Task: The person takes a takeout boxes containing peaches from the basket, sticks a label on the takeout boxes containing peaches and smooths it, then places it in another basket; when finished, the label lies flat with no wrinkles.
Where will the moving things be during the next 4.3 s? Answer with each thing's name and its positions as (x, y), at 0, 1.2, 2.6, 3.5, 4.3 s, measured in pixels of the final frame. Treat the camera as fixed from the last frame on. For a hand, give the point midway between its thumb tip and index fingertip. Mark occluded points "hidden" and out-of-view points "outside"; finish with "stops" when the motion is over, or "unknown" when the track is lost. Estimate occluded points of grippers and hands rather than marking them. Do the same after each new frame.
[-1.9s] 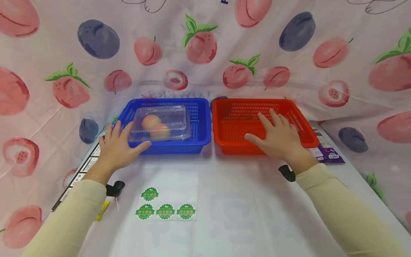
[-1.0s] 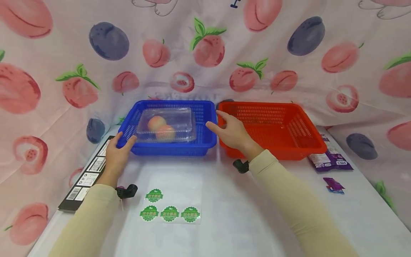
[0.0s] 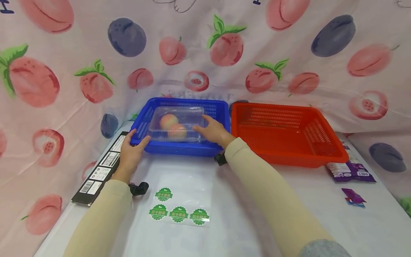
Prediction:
clear takeout box with peaches: (177, 124) (176, 123) (223, 118) (259, 179) (267, 189)
right hand: (199, 121) (194, 122) (258, 124) (300, 185) (300, 194)

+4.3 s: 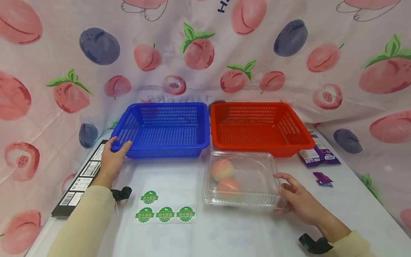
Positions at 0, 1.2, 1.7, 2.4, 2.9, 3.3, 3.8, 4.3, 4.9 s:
clear takeout box with peaches: (243, 179) (251, 175) stops
white sheet of green labels: (168, 199) (168, 199) (168, 199) (168, 199) (168, 199) (168, 199) (168, 195) (168, 191) (170, 180)
round green label sticker: (186, 213) (186, 213) (186, 213) (186, 213) (186, 213) (186, 213) (184, 204) (186, 195) (193, 191)
left hand: (123, 138) (119, 138) (131, 161) (144, 196) (147, 200) (146, 201) (147, 200) (150, 191) (155, 188)
right hand: (274, 181) (292, 169) (276, 167) (201, 213) (192, 220) (190, 217) (185, 206) (190, 198) (198, 187)

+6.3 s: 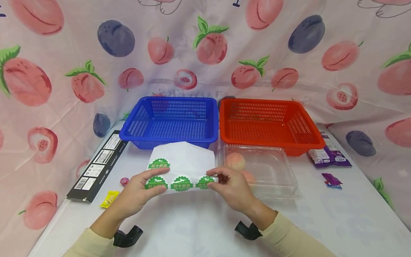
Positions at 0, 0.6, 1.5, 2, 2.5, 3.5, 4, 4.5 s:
white sheet of green labels: (182, 168) (184, 171) (184, 171) (184, 173) (182, 170) (180, 175) (177, 176) (175, 181)
round green label sticker: (206, 183) (207, 183) (206, 181) (207, 179) (206, 180) (203, 179) (226, 168) (247, 157)
right hand: (208, 180) (208, 176) (208, 175) (208, 180) (207, 181) (211, 181) (228, 168) (248, 156)

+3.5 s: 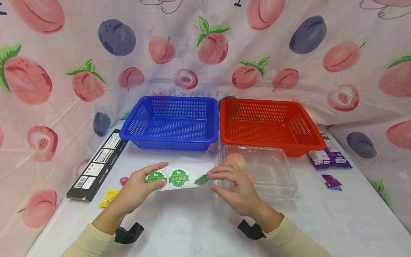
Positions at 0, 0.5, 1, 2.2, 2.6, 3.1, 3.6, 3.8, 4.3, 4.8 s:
white sheet of green labels: (180, 175) (175, 177) (176, 181) (176, 186) (178, 183) (180, 182) (180, 181) (181, 181) (180, 182) (184, 182)
round green label sticker: (203, 179) (226, 168) (247, 158) (256, 163) stops
left hand: (168, 172) (163, 176) (162, 181) (164, 186) (166, 186) (167, 186) (167, 186) (167, 185) (166, 184) (167, 172)
right hand: (211, 182) (228, 168) (248, 157) (256, 161) (257, 161) (257, 162) (257, 161) (257, 162) (263, 158) (282, 155)

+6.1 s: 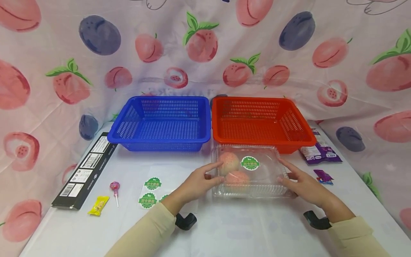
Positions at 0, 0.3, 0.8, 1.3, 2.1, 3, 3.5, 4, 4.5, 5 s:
clear takeout box with peaches: (249, 171) (249, 172) (258, 176) (267, 154) (279, 106) (271, 113) (268, 119) (264, 120) (258, 119) (256, 120)
round green label sticker: (250, 163) (250, 165) (258, 167) (267, 145) (279, 100) (270, 108) (264, 114) (262, 114) (257, 114) (256, 114)
left hand: (225, 170) (225, 172) (228, 175) (233, 153) (235, 121) (229, 137) (229, 132) stops
right hand: (279, 168) (278, 168) (289, 175) (302, 152) (315, 105) (299, 106) (293, 112) (291, 115) (285, 119) (283, 121)

